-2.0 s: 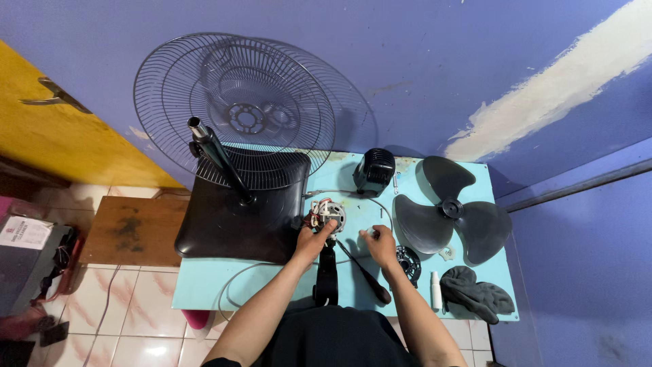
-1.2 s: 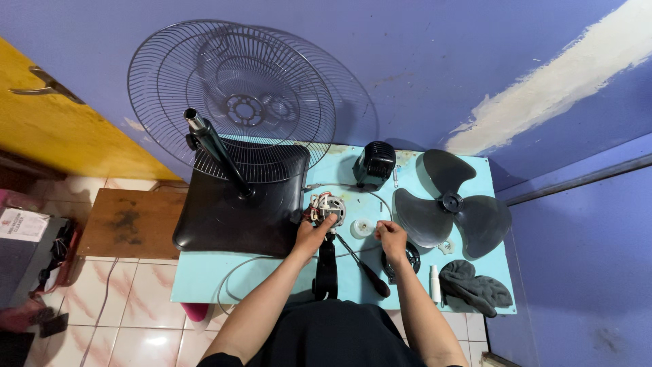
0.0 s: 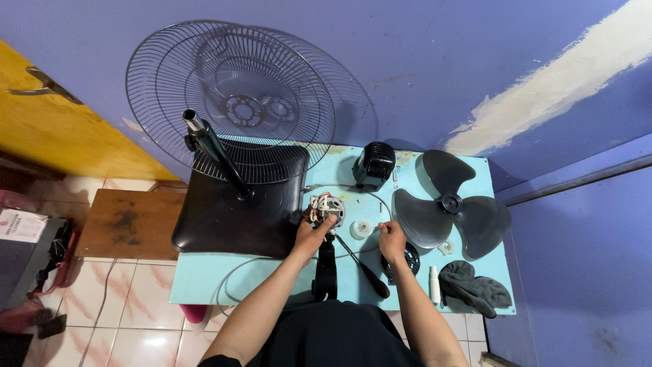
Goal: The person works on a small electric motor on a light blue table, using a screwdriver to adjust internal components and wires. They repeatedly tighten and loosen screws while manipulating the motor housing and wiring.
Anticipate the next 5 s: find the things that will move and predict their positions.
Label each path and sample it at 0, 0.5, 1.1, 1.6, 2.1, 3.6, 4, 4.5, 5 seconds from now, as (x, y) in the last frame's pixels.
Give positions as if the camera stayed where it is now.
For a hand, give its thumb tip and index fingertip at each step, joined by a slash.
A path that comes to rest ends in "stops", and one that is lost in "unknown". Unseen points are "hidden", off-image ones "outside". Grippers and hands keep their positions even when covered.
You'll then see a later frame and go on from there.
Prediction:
right hand: (381, 223)/(383, 226) (381, 226)/(382, 230) (387, 221)/(380, 222) (369, 215)/(363, 212) (336, 205)/(336, 204) (379, 232)/(378, 227) (356, 233)/(359, 220) (375, 233)/(369, 232) (374, 225)/(377, 223)

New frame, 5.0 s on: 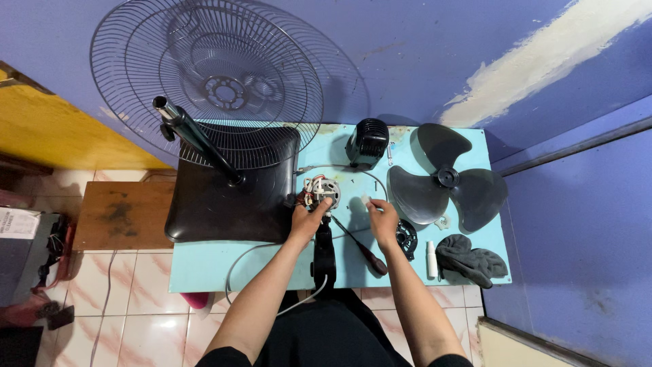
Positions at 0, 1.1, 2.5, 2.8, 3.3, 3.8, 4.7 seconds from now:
dark-handled screwdriver: (364, 250) (364, 250) (364, 250) (364, 250) (364, 250) (364, 250) (352, 259)
right hand: (369, 204)/(372, 202) (377, 208)/(374, 203) (328, 186)/(327, 185) (325, 187)/(325, 185) (326, 187)/(325, 185) (359, 246)/(364, 234) (344, 260)/(353, 246)

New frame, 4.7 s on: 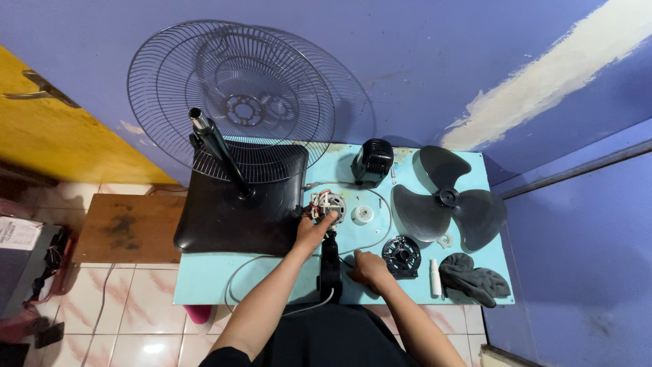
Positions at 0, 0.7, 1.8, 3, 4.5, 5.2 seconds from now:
dark-handled screwdriver: (359, 273) (385, 213) (368, 205) (364, 205) (351, 197) (354, 202)
right hand: (352, 273)/(360, 260) (378, 230)/(380, 214) (371, 203)/(370, 199) (362, 208)/(363, 202) (358, 207)/(362, 200) (352, 212)/(366, 207)

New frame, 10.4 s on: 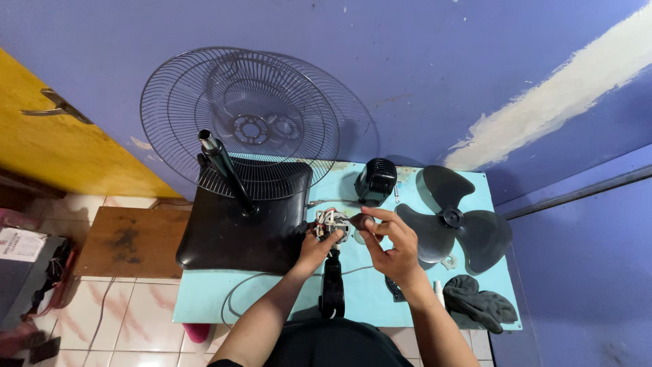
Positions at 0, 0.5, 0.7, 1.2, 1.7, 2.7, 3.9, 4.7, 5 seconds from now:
dark-handled screwdriver: (358, 220) (362, 219) (362, 221) (358, 220) (361, 219) (369, 218) (347, 258) hidden hidden
right hand: (361, 228)/(369, 225) (364, 232)/(373, 226) (359, 229)/(376, 226) (361, 229)/(371, 228) (357, 226)/(372, 220) (368, 223)/(385, 215) (365, 254)/(368, 255) (360, 236)/(359, 234) (352, 235)/(348, 234)

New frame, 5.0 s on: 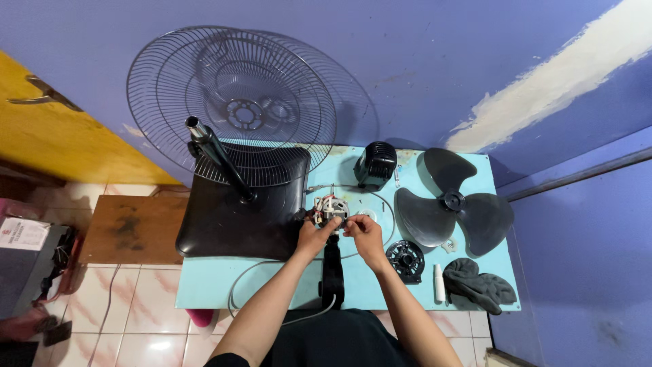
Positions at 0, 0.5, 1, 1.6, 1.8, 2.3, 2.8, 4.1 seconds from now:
left hand: (339, 221)/(330, 219) (345, 233)/(326, 214) (347, 232)/(327, 225) (341, 230)/(324, 220) (340, 229)/(322, 219) (341, 231)/(323, 219) (341, 230)/(318, 210) (339, 230)/(316, 211)
right hand: (351, 222)/(348, 220) (351, 221)/(349, 221) (352, 221)/(350, 220) (349, 219)/(345, 217) (348, 220)/(345, 217) (348, 219)/(346, 219) (370, 243)/(371, 238) (340, 237)/(347, 235)

